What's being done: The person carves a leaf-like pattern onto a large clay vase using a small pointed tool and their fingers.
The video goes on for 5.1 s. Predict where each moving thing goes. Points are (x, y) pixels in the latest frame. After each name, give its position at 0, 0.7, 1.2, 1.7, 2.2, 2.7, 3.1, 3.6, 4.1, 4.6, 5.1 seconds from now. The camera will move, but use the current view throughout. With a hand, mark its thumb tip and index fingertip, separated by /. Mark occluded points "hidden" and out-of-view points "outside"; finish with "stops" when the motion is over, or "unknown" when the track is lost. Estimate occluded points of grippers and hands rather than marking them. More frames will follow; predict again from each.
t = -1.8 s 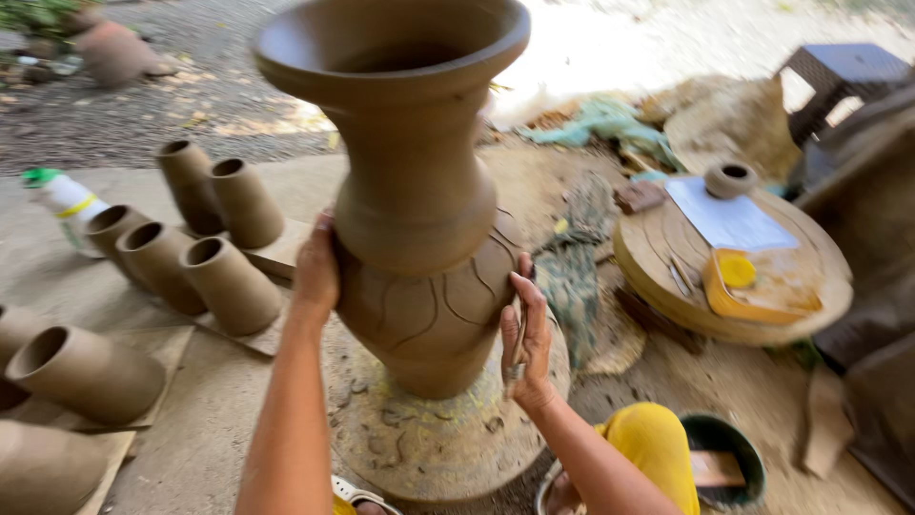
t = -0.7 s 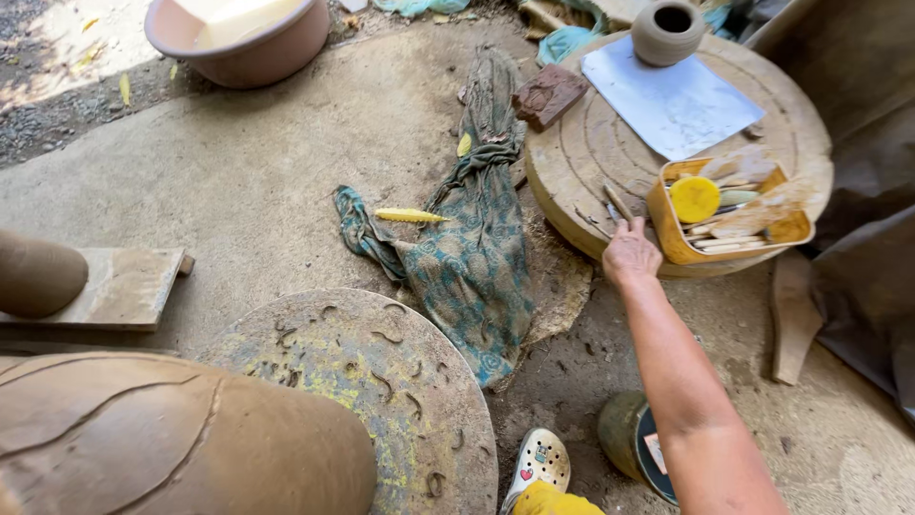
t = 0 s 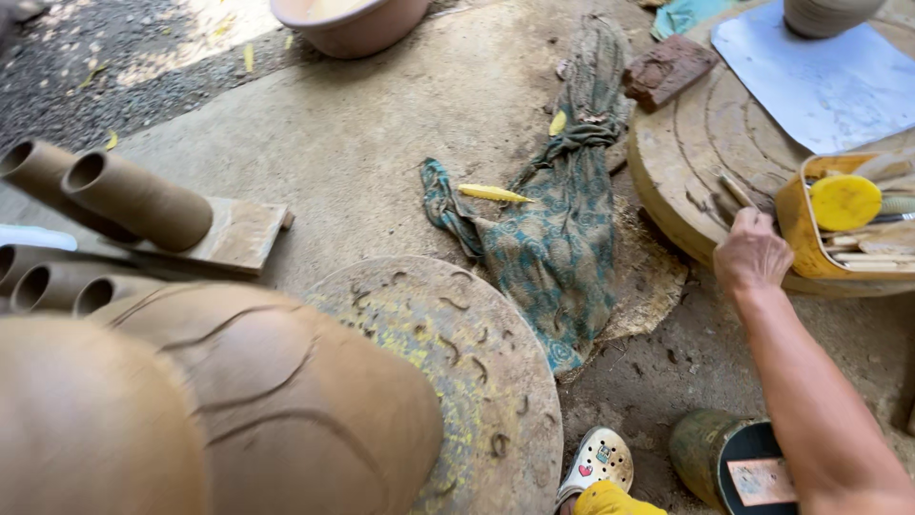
large clay vase: (200, 415) (467, 271) (486, 250) (465, 264) (465, 264) (447, 248) (442, 241) (441, 236) (442, 236) (443, 239) (443, 231)
small flat metal blade: hidden hidden hidden (530, 452) (530, 496) (558, 363) (503, 341) (511, 321) (514, 320) (522, 320) (489, 379)
left hand: (128, 367)/(135, 337) (373, 322)/(359, 293) (503, 367)/(400, 288) (521, 466)/(496, 419) (509, 474)/(503, 474) (473, 346)/(367, 297) (481, 347)/(374, 296) (482, 348)/(374, 299) (482, 347)/(374, 299) (483, 349)/(376, 300) (469, 383)/(454, 372)
right hand: (746, 210)/(741, 212) (506, 482)/(503, 470) (515, 463)/(512, 455) (536, 462)/(539, 458) (536, 480)/(537, 482) (553, 328)/(546, 318) (509, 321)/(505, 310) (509, 313)/(509, 301) (514, 305)/(511, 298) (523, 300)/(518, 293) (501, 360)/(502, 357)

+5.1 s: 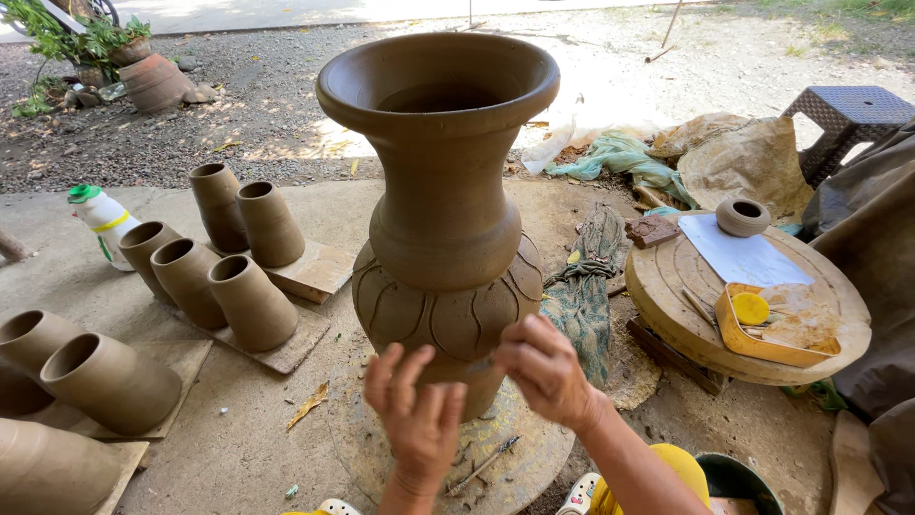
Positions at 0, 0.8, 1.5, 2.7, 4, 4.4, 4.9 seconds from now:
round paint-stained pottery wheel: (457, 425) (457, 425) (457, 425) (457, 425) (438, 443) (450, 441) (470, 430)
small flat metal blade: (482, 363) (505, 292) (476, 324) (482, 327) (479, 344) (492, 483) (510, 514)
left hand: (467, 385)/(453, 374) (455, 363)/(374, 303) (469, 361)/(385, 310) (506, 385)/(435, 342) (480, 430)/(474, 448) (491, 472)/(484, 469) (474, 505)/(468, 513)
right hand: (499, 362)/(501, 360) (528, 298)/(525, 293) (497, 317)/(498, 313) (505, 327)/(503, 319) (509, 341)/(505, 340) (510, 475)/(510, 472) (524, 504)/(522, 499)

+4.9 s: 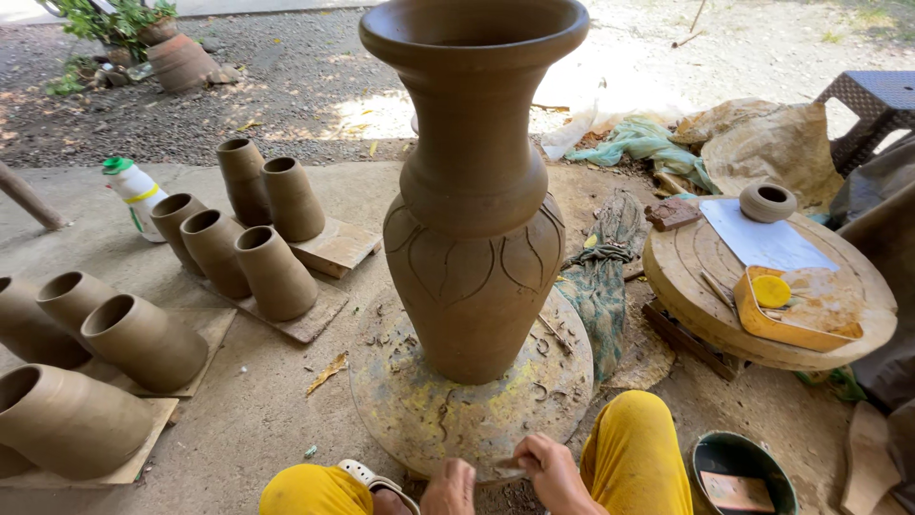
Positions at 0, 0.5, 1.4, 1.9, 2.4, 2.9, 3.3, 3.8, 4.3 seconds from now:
round paint-stained pottery wheel: (472, 383) (457, 368) (470, 391) (461, 383) stops
long wooden carving tool: (553, 332) (553, 332) (583, 381) (605, 417) (503, 450) (521, 463) (646, 430) (673, 371) (525, 344)
small flat metal blade: (508, 463) (488, 391) (495, 410) stops
left hand: (473, 460)/(467, 468) (451, 460)/(406, 419) (436, 439)/(427, 415) (489, 447)/(496, 453) (485, 445)/(491, 455) (478, 449)/(482, 447) (469, 353)/(428, 310) (532, 380)/(524, 389) (404, 245)/(393, 211)
right hand: (521, 460)/(519, 456) (508, 392)/(490, 369) (553, 317)/(561, 302) (557, 440)/(557, 428) (539, 469)/(530, 455) (553, 466)/(535, 451) (610, 427)/(591, 410) (606, 355)/(595, 337) (460, 345)/(457, 324)

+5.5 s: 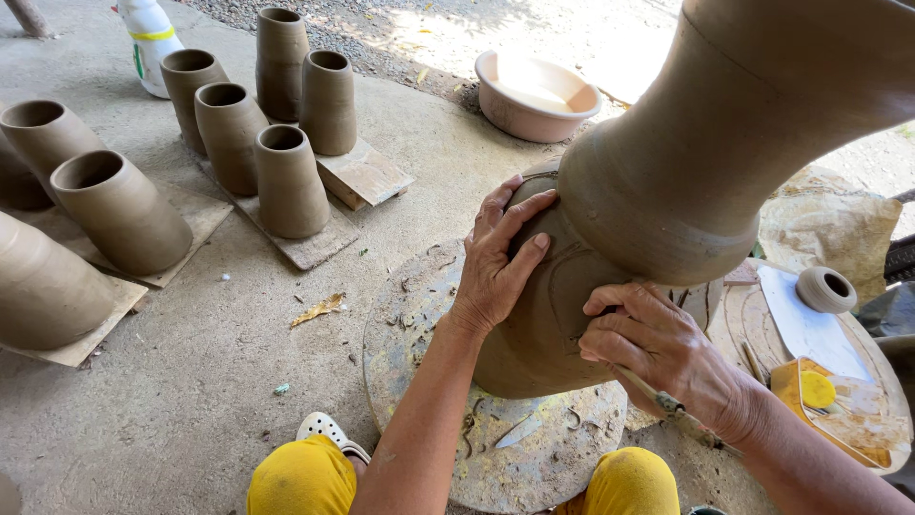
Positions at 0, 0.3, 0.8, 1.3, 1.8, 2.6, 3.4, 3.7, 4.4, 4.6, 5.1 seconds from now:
large clay vase: (650, 200) (663, 196) (655, 196) (664, 192) (660, 189) (671, 189) (663, 187) (677, 189) (655, 187) (659, 186) (670, 190)
long wooden carving tool: (655, 396) (680, 389) (669, 381) (696, 380) (680, 378) (714, 377) (695, 363) (705, 373) (679, 355) (685, 367) (714, 387)
left hand: (546, 237)/(549, 194) (547, 237)/(549, 193) (573, 247)/(550, 192) (573, 248)/(549, 191) (570, 245)/(547, 191) (568, 247)/(548, 192) (570, 247)/(548, 191) (571, 250)/(550, 192) (572, 248)/(550, 192) (571, 249)/(548, 191) (562, 238)/(551, 192)
right hand: (597, 375)/(589, 347) (602, 341)/(603, 340) (586, 347)/(590, 337) (609, 336)/(613, 326) (588, 335)/(595, 324) (630, 322)/(633, 315) (603, 305)/(611, 299) (624, 309)/(631, 308) (587, 303)/(595, 292) (601, 300)/(607, 294) (612, 301)/(621, 300)

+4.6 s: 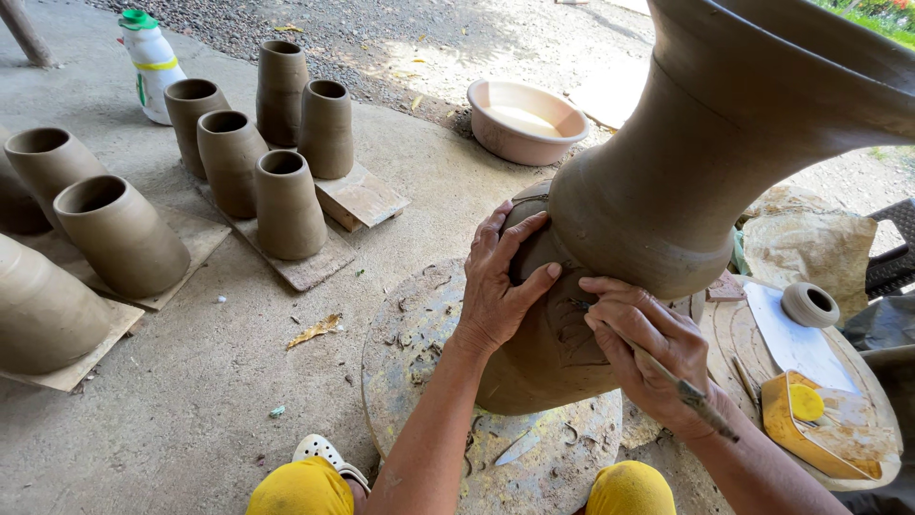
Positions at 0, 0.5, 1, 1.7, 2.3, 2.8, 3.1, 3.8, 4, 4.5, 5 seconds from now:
long wooden carving tool: (672, 381) (699, 400) (654, 370) (769, 450) (839, 445) (657, 351) (645, 362) (655, 348) (661, 348) (659, 357) (691, 338)
left hand: (562, 269)/(539, 214) (553, 259)/(541, 215) (541, 253)/(540, 216) (535, 318)/(541, 281) (568, 356)/(547, 304) (549, 276)/(509, 213) (547, 274)/(509, 211) (547, 274)/(512, 212) (547, 272)/(510, 212) (548, 274)/(512, 214) (556, 272)/(511, 214)
right hand: (590, 318)/(596, 312) (601, 319)/(609, 317) (581, 304)/(591, 296) (644, 379)/(643, 374) (698, 389)/(701, 372) (587, 360)/(591, 348) (576, 364)/(575, 347) (576, 344)/(605, 353) (586, 362)/(593, 348) (592, 358)/(592, 343) (609, 348)/(600, 338)

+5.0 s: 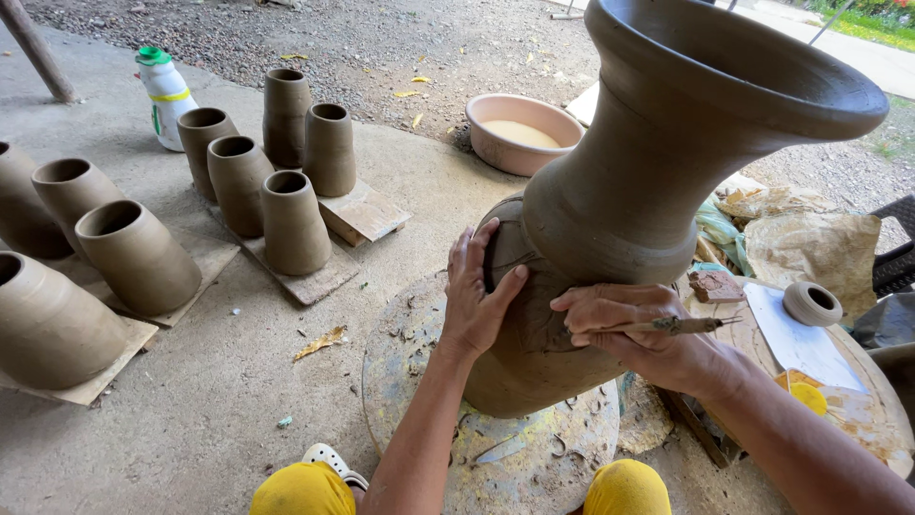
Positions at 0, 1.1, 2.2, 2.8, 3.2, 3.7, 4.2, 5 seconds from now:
long wooden carving tool: (655, 326) (633, 325) (640, 323) (668, 326) (654, 336) (652, 331) (643, 329) (665, 326)
left hand: (535, 271)/(492, 219) (559, 278)/(493, 215) (559, 276)/(494, 216) (550, 273)/(485, 220) (549, 267)/(500, 218) (551, 268)/(504, 218) (552, 270)/(506, 220) (563, 291)/(493, 233)
right hand: (581, 339)/(571, 331) (580, 329)/(564, 310) (587, 324)/(568, 302) (588, 335)/(593, 327) (591, 339)/(592, 331) (609, 325)/(583, 309) (604, 316)/(581, 304) (601, 331)/(600, 322)

